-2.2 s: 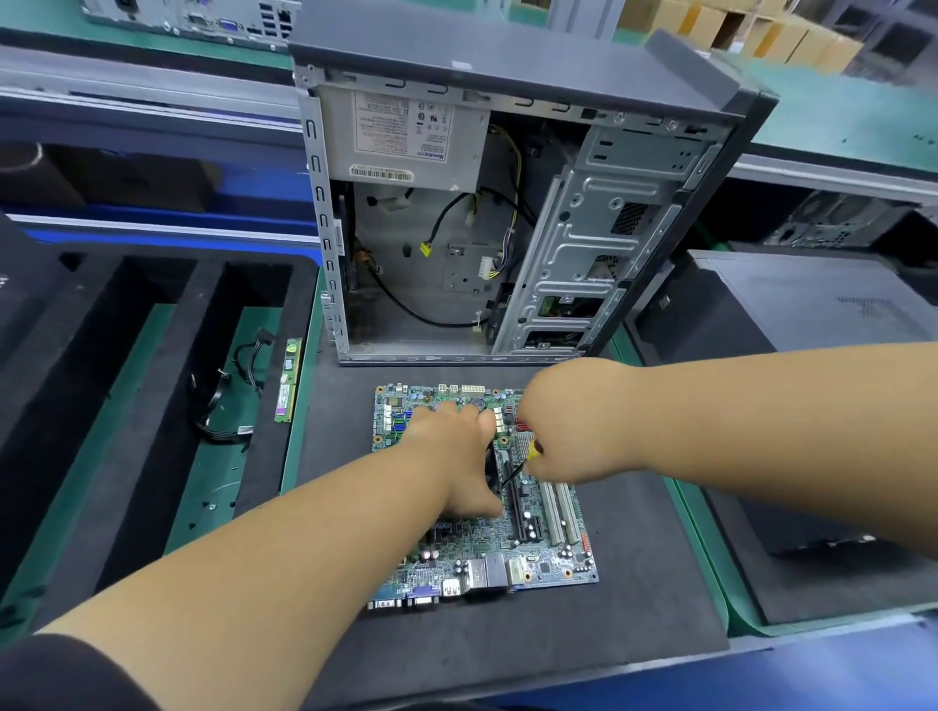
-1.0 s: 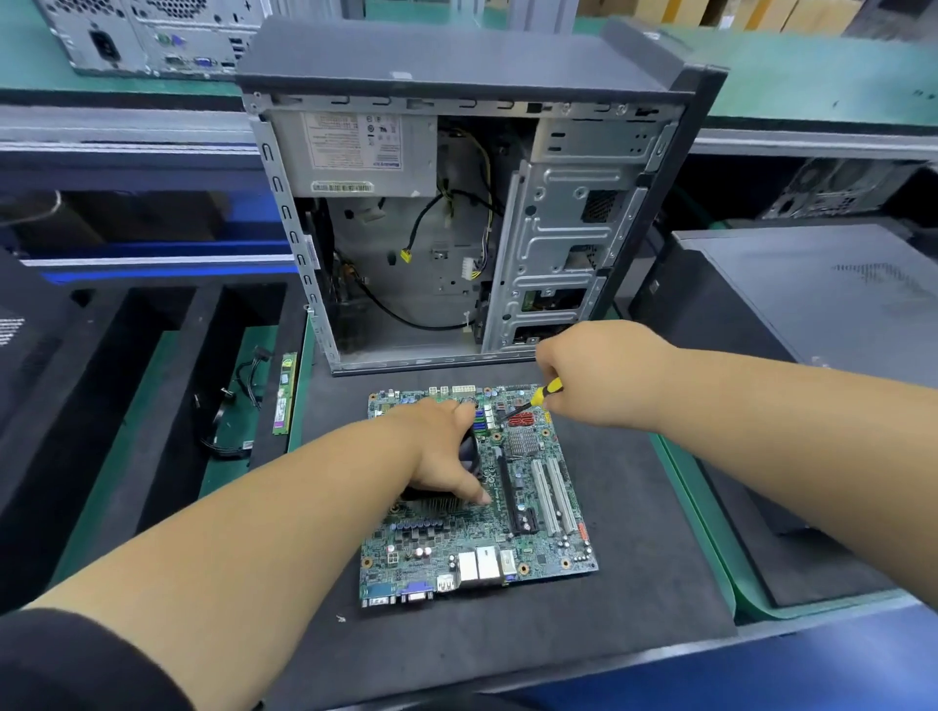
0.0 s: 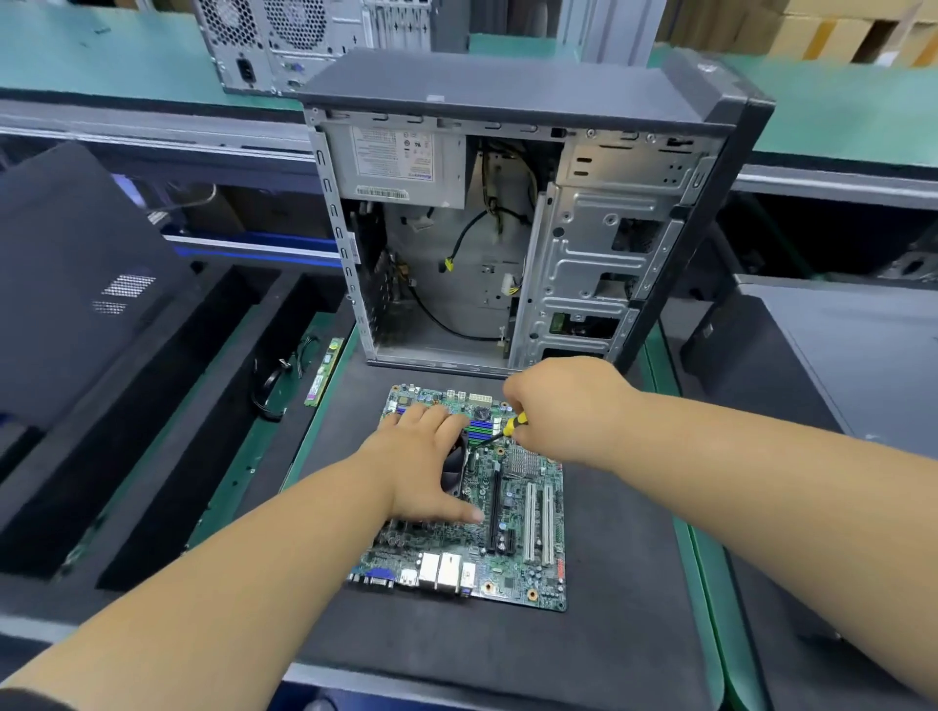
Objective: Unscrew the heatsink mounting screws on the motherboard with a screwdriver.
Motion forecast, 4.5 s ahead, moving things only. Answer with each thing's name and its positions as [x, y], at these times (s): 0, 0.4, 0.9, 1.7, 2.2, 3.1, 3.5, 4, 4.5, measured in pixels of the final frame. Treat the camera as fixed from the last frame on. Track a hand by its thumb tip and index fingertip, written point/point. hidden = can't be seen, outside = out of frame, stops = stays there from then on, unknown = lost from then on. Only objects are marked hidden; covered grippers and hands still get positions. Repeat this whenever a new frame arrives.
yellow and black screwdriver: [511, 427] [497, 422] [489, 413] [492, 422] [481, 423] [482, 415] [494, 419] [480, 408] [491, 424]
left hand: [482, 516]/[467, 415] [475, 516]/[461, 421] [465, 523]/[456, 437] [462, 515]/[457, 433] [470, 510]/[466, 431] [470, 501]/[466, 428] [470, 501]/[461, 435] [468, 503]/[470, 423] [468, 505]/[461, 436]
right hand: [515, 415]/[517, 405] [515, 399]/[519, 405] [503, 389]/[517, 404] [499, 417]/[505, 443] [484, 408]/[489, 425] [485, 403]/[514, 398] [487, 418]/[523, 414] [491, 402]/[506, 394] [497, 422]/[510, 432]

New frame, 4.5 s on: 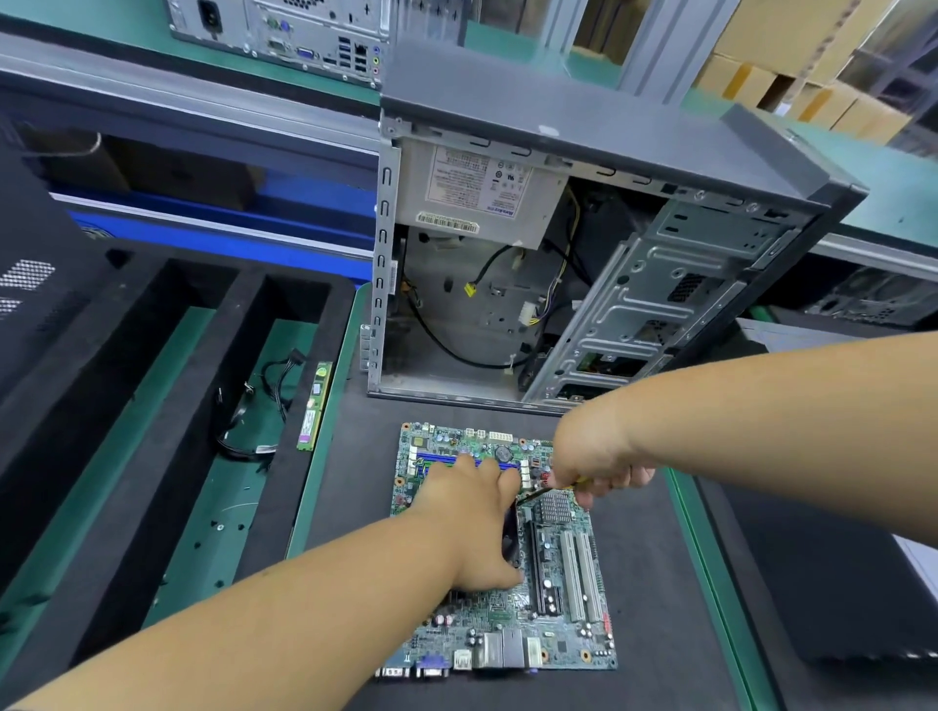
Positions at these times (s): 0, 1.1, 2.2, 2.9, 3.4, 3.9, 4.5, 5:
yellow and black screwdriver: [557, 485] hidden [563, 482] [548, 485] [544, 483] [536, 488] [564, 478] [545, 482]
left hand: [521, 567]/[499, 486] [522, 571]/[492, 509] [522, 567]/[498, 482] [524, 568]/[506, 468] [520, 565]/[501, 475] stops
right hand: [557, 479]/[587, 499] [558, 484]/[565, 496] [572, 475]/[598, 477] [565, 464]/[577, 469] [556, 466]/[584, 470] [582, 455]/[578, 464] [555, 472]/[592, 496] [577, 461]/[582, 465]

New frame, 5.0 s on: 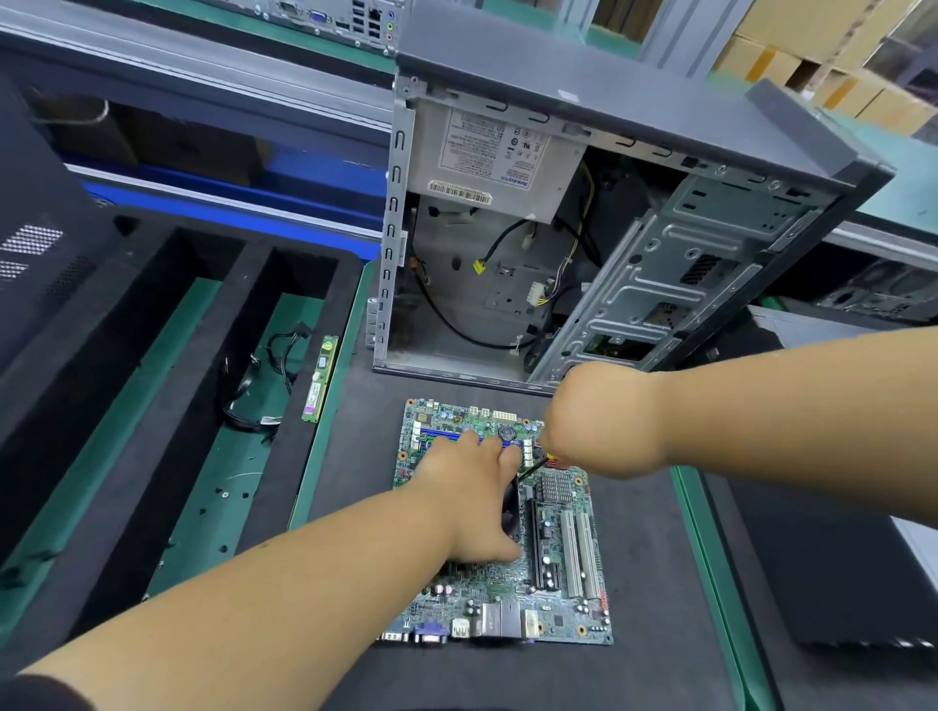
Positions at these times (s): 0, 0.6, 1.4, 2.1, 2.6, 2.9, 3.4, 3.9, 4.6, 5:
yellow and black screwdriver: [548, 459] [570, 460] [553, 451] [549, 464] [549, 449] [562, 458] [528, 467] [555, 457] [558, 464] [551, 461]
right hand: [581, 439]/[586, 444] [565, 456]/[609, 479] [569, 438]/[583, 436] [580, 447]/[591, 460] [557, 437]/[583, 437] [565, 465]/[595, 479] [569, 424]/[572, 437] [569, 449]/[599, 449] [604, 445]/[599, 455] [558, 444]/[588, 450]

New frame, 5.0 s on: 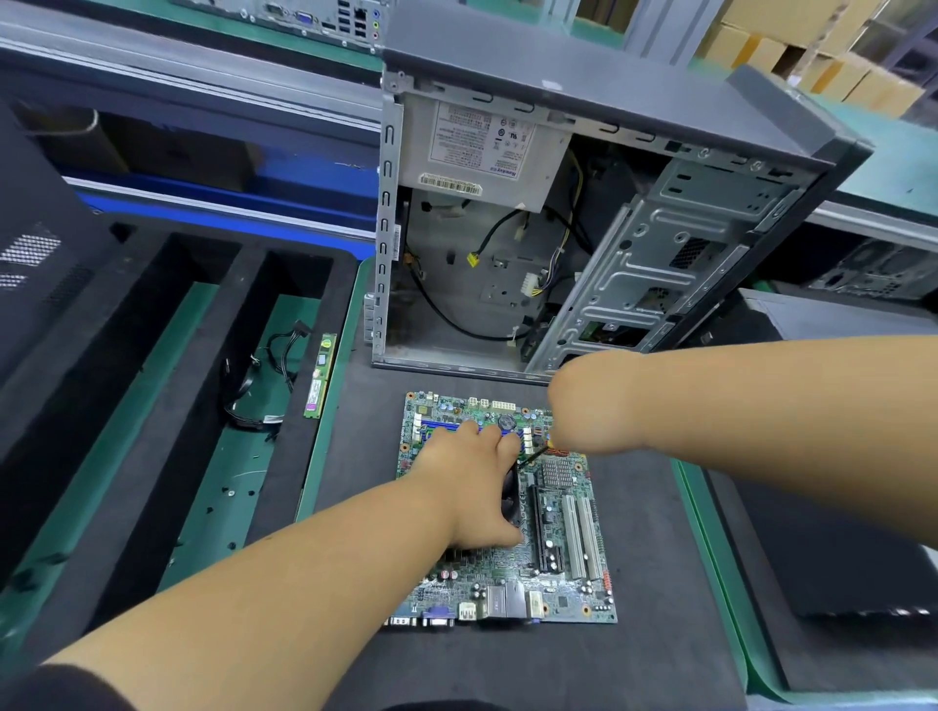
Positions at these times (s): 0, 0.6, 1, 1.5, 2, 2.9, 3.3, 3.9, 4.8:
yellow and black screwdriver: [550, 444] [558, 445] [606, 450] [619, 479] [639, 470] [491, 424] [467, 427] [446, 433] hidden
left hand: [521, 528]/[503, 447] [522, 532]/[501, 455] [507, 547]/[498, 454] [502, 536]/[505, 431] [505, 534]/[497, 418] [431, 470]/[427, 464] [432, 464]/[428, 461] [431, 463]/[433, 456] [435, 433]/[440, 430]
right hand: [556, 428]/[585, 432] [575, 438]/[584, 439] [612, 450]/[639, 482] [620, 483]/[628, 503] [650, 472]/[645, 497] [493, 406]/[505, 413] [461, 409]/[481, 415] [446, 415]/[477, 419] [411, 392]/[427, 374]

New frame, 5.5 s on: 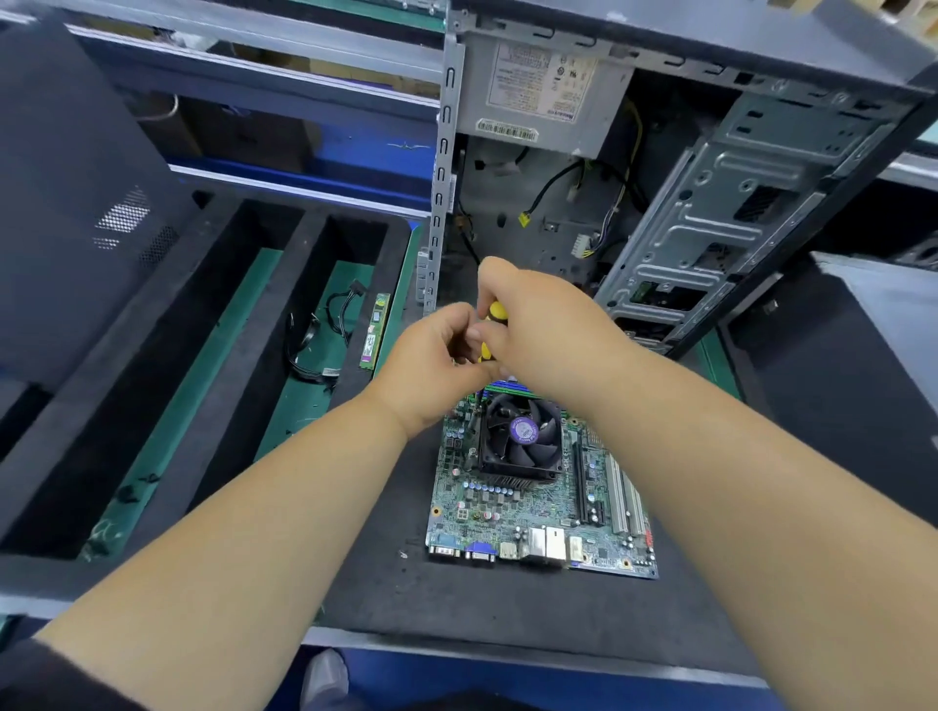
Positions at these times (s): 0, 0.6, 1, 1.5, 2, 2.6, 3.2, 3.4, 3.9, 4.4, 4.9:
yellow and black screwdriver: [488, 346] [481, 341] [503, 348] [492, 343] [503, 353] [499, 358] [564, 316] [525, 388] [537, 398] [553, 391] [734, 406]
heatsink with black fan: [522, 434] [522, 434] [522, 434] [522, 434] [522, 434] [522, 434] [522, 434] [512, 434] [524, 420] [535, 436] [560, 433]
left hand: [502, 369]/[488, 353] [496, 368]/[485, 352] [501, 365]/[500, 360] [493, 373]/[485, 360] [501, 381]/[509, 375] [505, 384]/[492, 360] [474, 419]/[468, 414] [476, 416]/[467, 411] [458, 434]/[488, 388] [515, 483]/[496, 391] [580, 480]/[562, 370]
right hand: [471, 319]/[487, 307] [468, 305]/[505, 298] [516, 334]/[498, 318] [460, 322]/[498, 313] [497, 343]/[495, 331] [491, 325]/[507, 321] [546, 301]/[544, 303] [497, 449]/[506, 382] [521, 468]/[516, 379] [538, 427]/[548, 391] [741, 423]/[733, 428]

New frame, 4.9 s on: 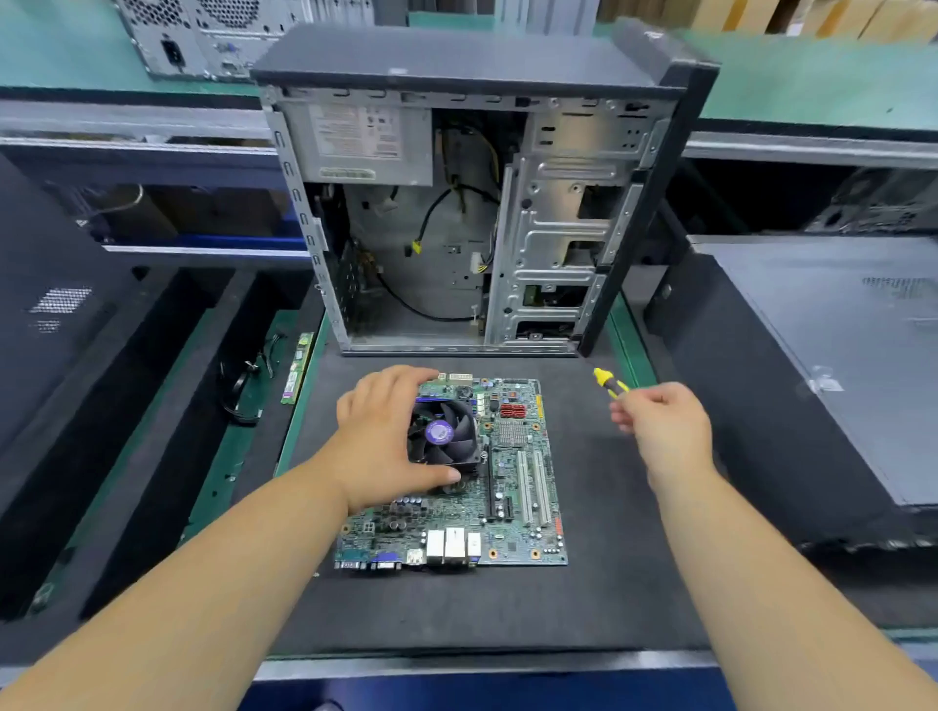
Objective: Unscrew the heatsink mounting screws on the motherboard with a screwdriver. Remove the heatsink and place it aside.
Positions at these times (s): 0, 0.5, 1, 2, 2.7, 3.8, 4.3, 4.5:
yellow and black screwdriver: [613, 386] [601, 427] [590, 419] stops
heatsink with black fan: [441, 434] [453, 437] [368, 388] [161, 420] [203, 426] [224, 432] stops
left hand: [459, 474]/[438, 375] [463, 481]/[456, 389] [406, 432]/[372, 353] [146, 367]/[185, 402] [126, 364]/[154, 382] [321, 405]/[329, 397] [412, 469]/[421, 434] [425, 470]/[431, 428]
right hand: [621, 401]/[617, 407] [598, 449]/[613, 435] [446, 360]/[449, 348] [140, 453]/[159, 366] [198, 448]/[204, 386] [386, 389]/[388, 373] [436, 474]/[441, 430] [433, 481]/[440, 433]

